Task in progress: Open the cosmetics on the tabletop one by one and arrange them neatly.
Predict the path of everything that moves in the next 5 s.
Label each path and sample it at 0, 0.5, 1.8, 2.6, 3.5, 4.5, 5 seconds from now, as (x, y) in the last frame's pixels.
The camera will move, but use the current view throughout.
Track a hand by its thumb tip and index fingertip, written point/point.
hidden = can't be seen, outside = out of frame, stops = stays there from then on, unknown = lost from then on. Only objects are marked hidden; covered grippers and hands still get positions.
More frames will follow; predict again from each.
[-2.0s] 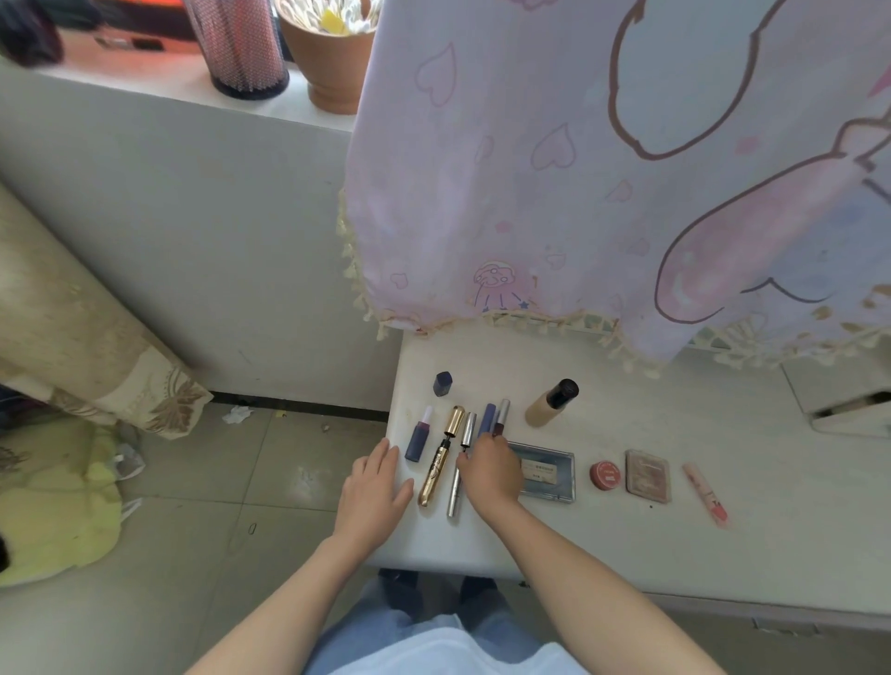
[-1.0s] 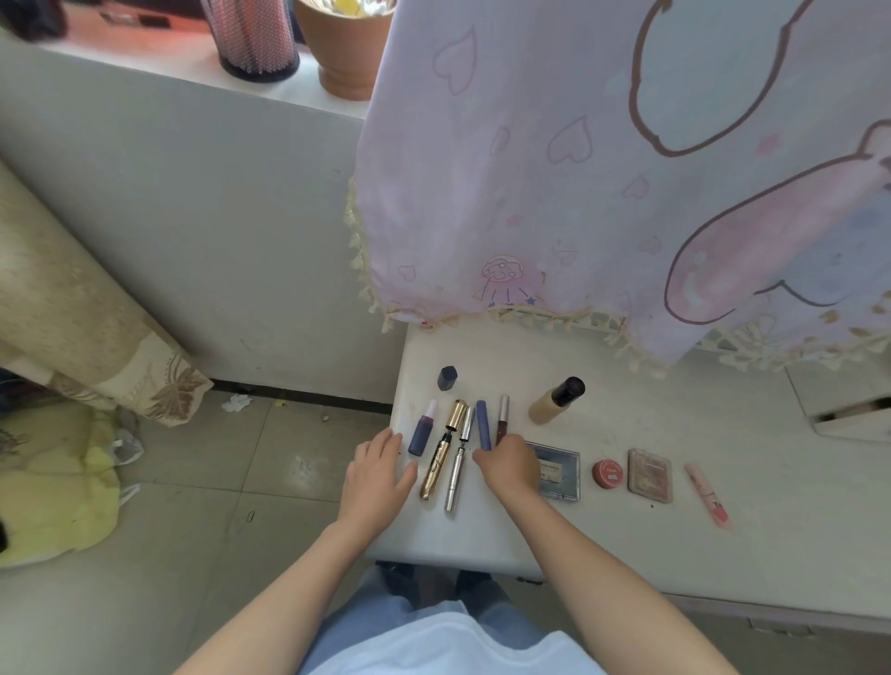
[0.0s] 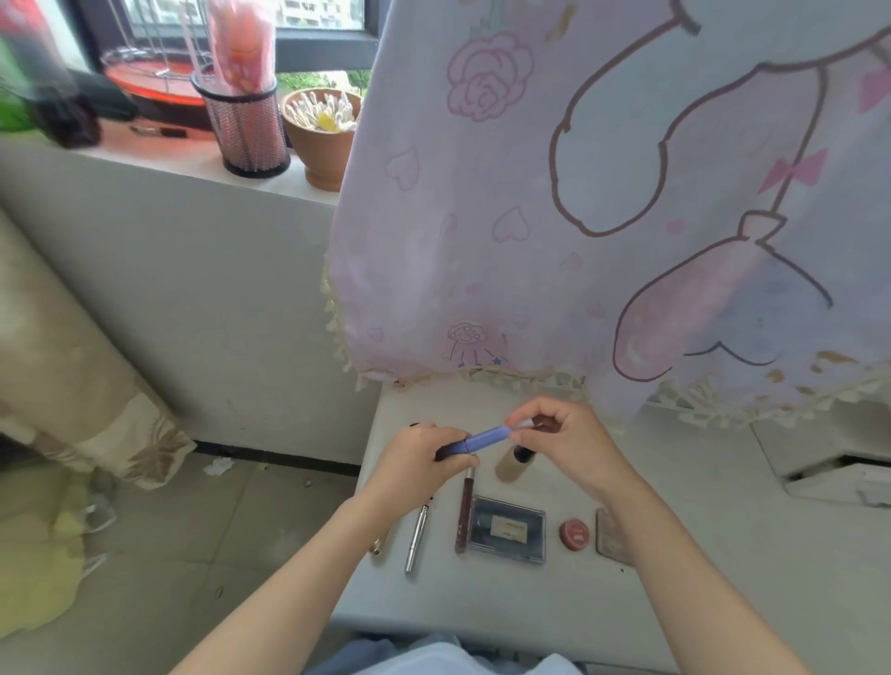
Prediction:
blue cosmetic pen: (482, 440) (480, 436) (475, 488) (437, 516) (442, 532) stops
brown lip pencil with silver cap: (465, 508) (465, 508) (465, 508) (465, 508) (465, 480) (497, 450) (500, 466)
left hand: (476, 454)/(470, 445) (464, 444)/(467, 437) (410, 472)/(378, 460) (372, 518)/(356, 474) (407, 488)/(395, 468) (481, 457)/(479, 460) (483, 475)/(479, 481)
right hand: (506, 435)/(505, 429) (502, 421)/(509, 439) (480, 513)/(480, 511) (435, 528)/(444, 537) (472, 468)/(483, 479) (526, 412)/(522, 413) (523, 424)/(544, 447)

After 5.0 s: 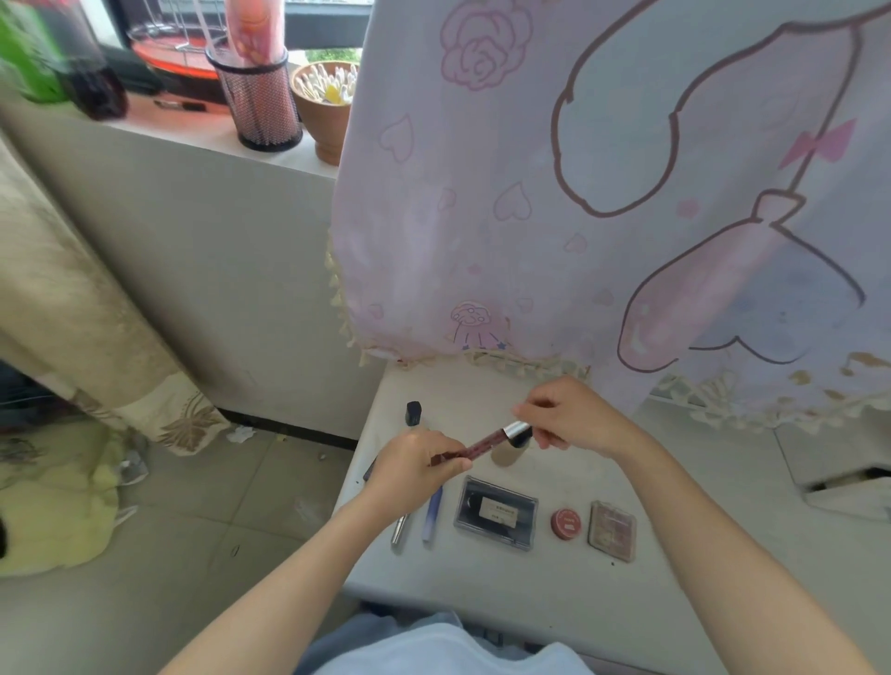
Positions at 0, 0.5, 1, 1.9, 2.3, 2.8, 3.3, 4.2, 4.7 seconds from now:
brown lip pencil with silver cap: (482, 445) (482, 445) (483, 445) (458, 471) (456, 474) (454, 473) (468, 482) stops
rectangular mirrored powder compact: (497, 512) (497, 512) (497, 512) (497, 512) (497, 512) (497, 512) (487, 509) (533, 477) (518, 504)
left hand: (468, 454)/(464, 460) (465, 458)/(463, 460) (469, 464)/(465, 456) (458, 486)/(444, 491) (454, 489)/(439, 491) (443, 495)/(437, 497) (437, 473)/(421, 471) (519, 489)/(495, 454) (537, 553)/(520, 476)
right hand: (511, 406)/(528, 430) (511, 419)/(506, 408) (513, 420)/(499, 411) (472, 422)/(457, 425) (467, 432)/(452, 431) (468, 438)/(450, 431) (497, 511)/(493, 488) (534, 488)/(544, 421) (515, 512)/(505, 467)

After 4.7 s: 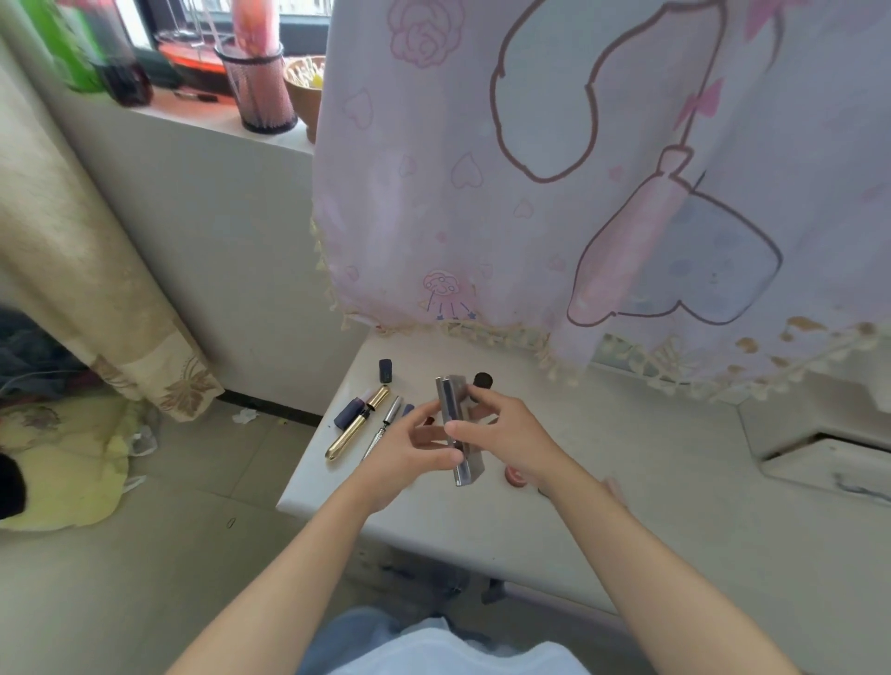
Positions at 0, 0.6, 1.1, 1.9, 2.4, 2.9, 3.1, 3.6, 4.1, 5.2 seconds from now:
rectangular mirrored powder compact: (458, 430) (413, 463) (454, 494) (482, 468) (467, 476) (470, 476) (478, 484) (545, 440) (528, 399) (529, 400)
left hand: (464, 461)/(460, 404) (416, 499)/(428, 449) (434, 466)/(432, 423) (450, 492)/(441, 466) (431, 476)/(423, 462) (449, 437)/(457, 441) (465, 435)/(472, 447) (486, 431)/(472, 425) (469, 443)/(463, 431) (486, 471)/(480, 454)
right hand: (444, 423)/(441, 389) (399, 452)/(410, 411) (455, 486)/(460, 448) (517, 442)/(507, 449) (509, 449)/(513, 475) (475, 436)/(459, 414) (479, 434)/(470, 433) (582, 420)/(572, 420) (567, 397)/(558, 400) (637, 488)/(641, 479)

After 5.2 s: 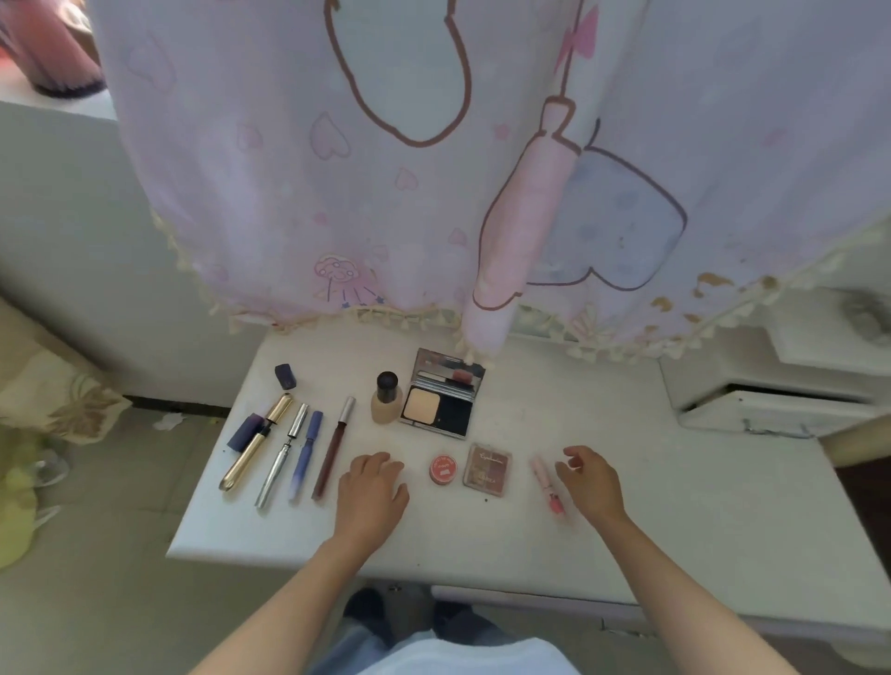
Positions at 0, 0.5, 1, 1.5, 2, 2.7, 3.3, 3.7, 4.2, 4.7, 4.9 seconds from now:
pink lip brush wand: (554, 501) (556, 495) (516, 455) (497, 446) (466, 453) (454, 442) (500, 394) (431, 430) (361, 457) (342, 461) (351, 466)
pink lip brush cap: (540, 470) (543, 472) (488, 445) (458, 455) (424, 465) (407, 456) (329, 442) (339, 470) (266, 495) (262, 484) (276, 476)
left hand: (403, 474)/(399, 454) (407, 494)/(403, 461) (475, 440)/(479, 414) (447, 457)/(455, 435) (418, 466)/(427, 447) (401, 462)/(417, 441) (334, 446)/(338, 457) (350, 461)/(346, 471) (278, 479)/(277, 505) (274, 473)/(276, 482) (286, 472)/(284, 471)
right hand: (560, 465)/(565, 452) (559, 499)/(560, 505) (503, 457)/(505, 454) (486, 444)/(484, 428) (465, 449)/(462, 461) (447, 453)/(438, 445) (503, 406)/(503, 390) (429, 435)/(437, 436) (364, 460)/(372, 475) (336, 466)/(341, 470) (338, 449)/(336, 448)

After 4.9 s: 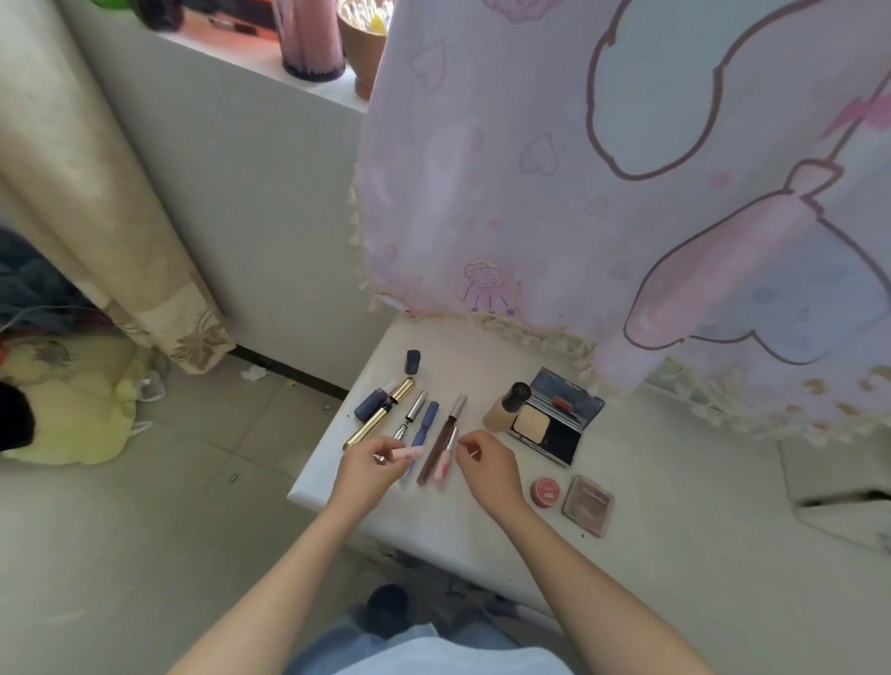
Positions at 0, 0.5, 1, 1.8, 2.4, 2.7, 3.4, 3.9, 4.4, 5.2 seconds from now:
pink lip brush cap: (405, 454) (426, 448) (476, 423) stops
small round rouge jar: (544, 494) (544, 494) hidden hidden (539, 494) (595, 478) (766, 545) (810, 595) (812, 600) (831, 610)
round red jar lid: (546, 490) (546, 490) hidden hidden (541, 490) (600, 474) (786, 548) (831, 600) (832, 606) (855, 617)
left hand: (413, 452)/(411, 450) (427, 452)/(428, 439) (415, 453)/(414, 436) (416, 451)/(417, 439) (481, 480)/(483, 464) (544, 492)/(539, 461) (749, 558)/(774, 532) (821, 614)/(823, 585) (777, 599)/(808, 591) (834, 625)/(829, 598)
right hand: (460, 444)/(454, 442) (432, 452)/(435, 444) (486, 422)/(485, 419) (496, 443)/(495, 422) (542, 493)/(537, 474) (582, 482)/(586, 461) (745, 511)/(766, 545) (765, 564)/(786, 571) (791, 592)/(794, 554) (771, 546)/(794, 593)

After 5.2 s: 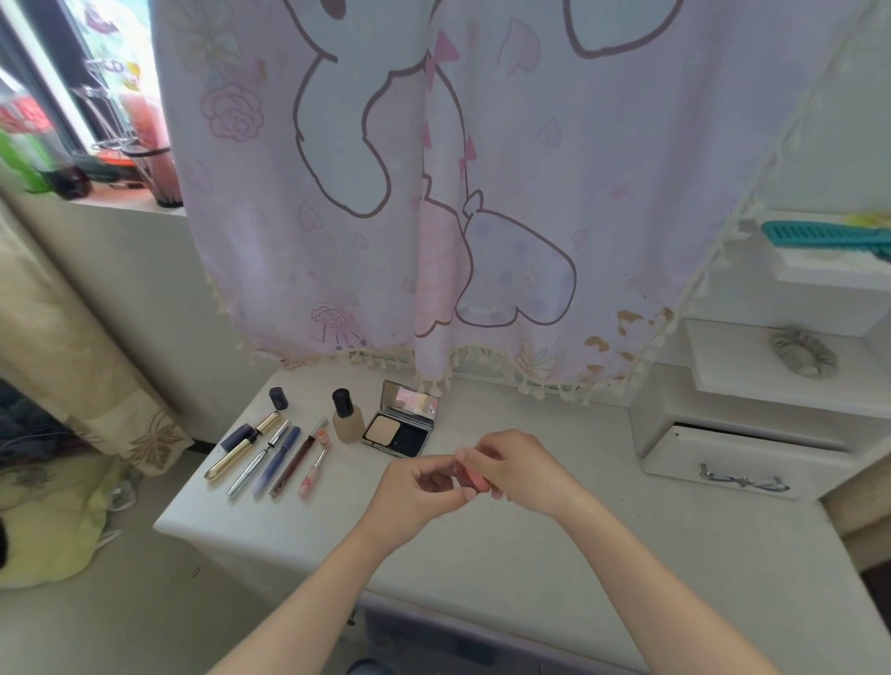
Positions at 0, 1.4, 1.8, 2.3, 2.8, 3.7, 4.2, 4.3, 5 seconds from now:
small round rouge jar: (464, 476) (323, 457) (343, 467) (338, 478) (335, 479) (331, 482) (331, 482) (331, 482) hidden
round red jar lid: (476, 476) (377, 426) (388, 445) (367, 480) (371, 495) stops
foundation bottle with black cap: (347, 416) (347, 416) (347, 416) (347, 416) (347, 416) (344, 419) (372, 397) (386, 403) (439, 417)
left hand: (483, 493)/(487, 475) (347, 477)/(341, 452) (363, 477)/(358, 461) (352, 483)/(348, 474) (343, 483)/(344, 473) (317, 438)/(318, 426) (373, 417)/(368, 402) (383, 422)/(377, 406) (421, 439)/(417, 433)
right hand: (454, 449)/(474, 482) (380, 446)/(373, 416) (385, 450)/(389, 427) (362, 491)/(364, 470) (372, 496)/(384, 493) (333, 404)/(336, 391) (361, 372)/(352, 358) (367, 370)/(373, 369) (471, 377)/(471, 380)

